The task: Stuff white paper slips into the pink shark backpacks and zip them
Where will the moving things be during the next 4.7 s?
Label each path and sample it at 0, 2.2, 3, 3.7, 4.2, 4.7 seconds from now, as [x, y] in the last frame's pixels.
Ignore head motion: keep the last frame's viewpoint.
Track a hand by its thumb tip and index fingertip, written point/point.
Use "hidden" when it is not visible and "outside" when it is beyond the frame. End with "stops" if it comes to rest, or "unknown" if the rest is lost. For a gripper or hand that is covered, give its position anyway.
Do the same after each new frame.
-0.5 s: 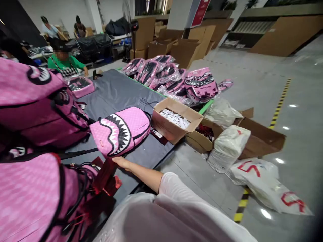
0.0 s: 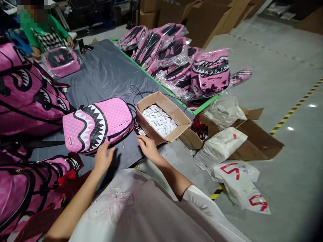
pink shark backpack: [13, 195] [13, 195] [13, 195] [13, 195] outside [71, 149]
left hand: [114, 150]/[111, 144] [96, 91]/[95, 94] [124, 126]/[113, 123] [112, 119]/[99, 114] outside outside

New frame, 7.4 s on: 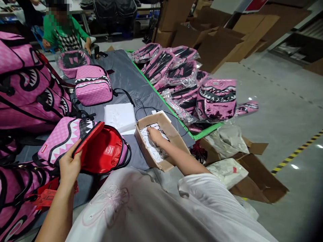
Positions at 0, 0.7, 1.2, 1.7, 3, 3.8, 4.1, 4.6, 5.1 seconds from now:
pink shark backpack: [83, 145] [82, 145] [81, 147] [70, 146] [78, 141] [74, 140] [71, 140] [59, 145] [56, 145]
white paper sheet: [120, 117] [120, 117] [120, 117] [120, 117] [118, 117] [118, 115] [114, 117] [104, 138] [100, 145]
left hand: [80, 150]/[79, 141] [76, 146]/[74, 138] [67, 140]/[68, 134] [39, 141]/[44, 135] [50, 134]/[52, 134] [48, 134]/[50, 132] [46, 134]/[51, 130] [43, 136]/[50, 131] [41, 137]/[49, 132]
right hand: [151, 134]/[148, 132] [147, 136]/[146, 134] [139, 127]/[140, 128] [69, 142]/[70, 146] [130, 116]/[131, 117] [127, 106]/[128, 107] [117, 105]/[117, 104] [91, 140]/[89, 142] [87, 146]/[87, 138]

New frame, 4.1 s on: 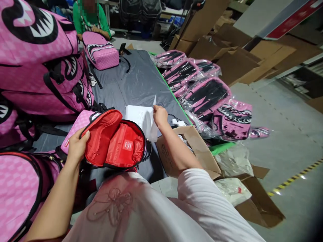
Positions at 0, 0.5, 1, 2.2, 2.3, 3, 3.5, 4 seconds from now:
pink shark backpack: [103, 139] [91, 145] [88, 144] [90, 141] [91, 140] [92, 140] [98, 141] [104, 143]
white paper sheet: [145, 122] [134, 142] [125, 148] [132, 146] [132, 146] [132, 143] [132, 144] [131, 147]
left hand: [91, 132]/[90, 127] [88, 134]/[90, 128] [85, 135]/[88, 128] [84, 133]/[86, 128] [84, 133]/[86, 128] [84, 133]/[87, 128] [85, 132]/[83, 121] [103, 129]/[95, 131]
right hand: [156, 110]/[152, 109] [123, 142]/[120, 144] [114, 146]/[113, 138] [120, 142]/[120, 131] [120, 142]/[120, 133] [115, 156]/[113, 145] [118, 156]/[115, 143] [137, 148]/[139, 147]

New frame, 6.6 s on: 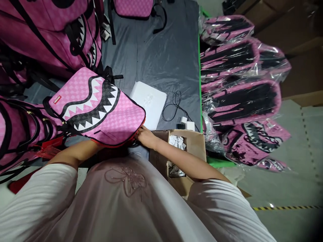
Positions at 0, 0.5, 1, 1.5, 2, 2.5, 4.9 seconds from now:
pink shark backpack: [96, 108] [96, 110] [99, 114] [98, 119] [96, 120] stops
right hand: [136, 137]/[135, 138] [137, 138]/[135, 137] [139, 141]/[139, 138] [134, 137]/[134, 135] [102, 127]/[102, 123] [87, 126]/[84, 115] [121, 152]/[119, 152]

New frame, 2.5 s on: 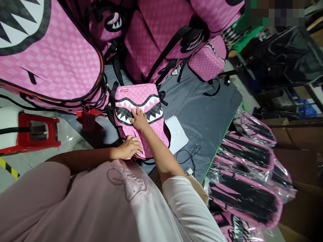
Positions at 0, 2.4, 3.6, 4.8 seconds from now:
pink shark backpack: [140, 119] [141, 118] [146, 116] [149, 116]
left hand: [141, 151]/[141, 154] [140, 162]/[138, 160] [143, 150]/[134, 156] [154, 153]/[162, 146]
right hand: [129, 118]/[131, 108] [143, 158]/[139, 156] [166, 161]/[163, 158] [177, 153]/[173, 150]

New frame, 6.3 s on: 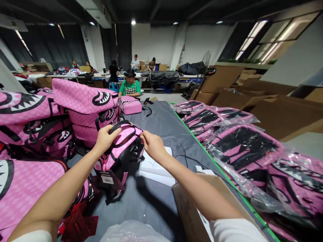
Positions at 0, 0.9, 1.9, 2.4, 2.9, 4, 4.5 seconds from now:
pink shark backpack: [119, 153] [115, 156] [114, 157] [115, 153] [118, 153] [138, 142] [146, 124]
left hand: [122, 128]/[117, 133] [119, 127]/[119, 130] [117, 134]/[120, 138] [113, 133]/[114, 140] [122, 133]/[121, 141] unknown
right hand: [141, 134]/[139, 136] [133, 142]/[131, 145] [138, 137]/[136, 141] [137, 132]/[135, 136] [134, 149]/[138, 153] [150, 151]/[148, 154] [161, 121]/[156, 126]

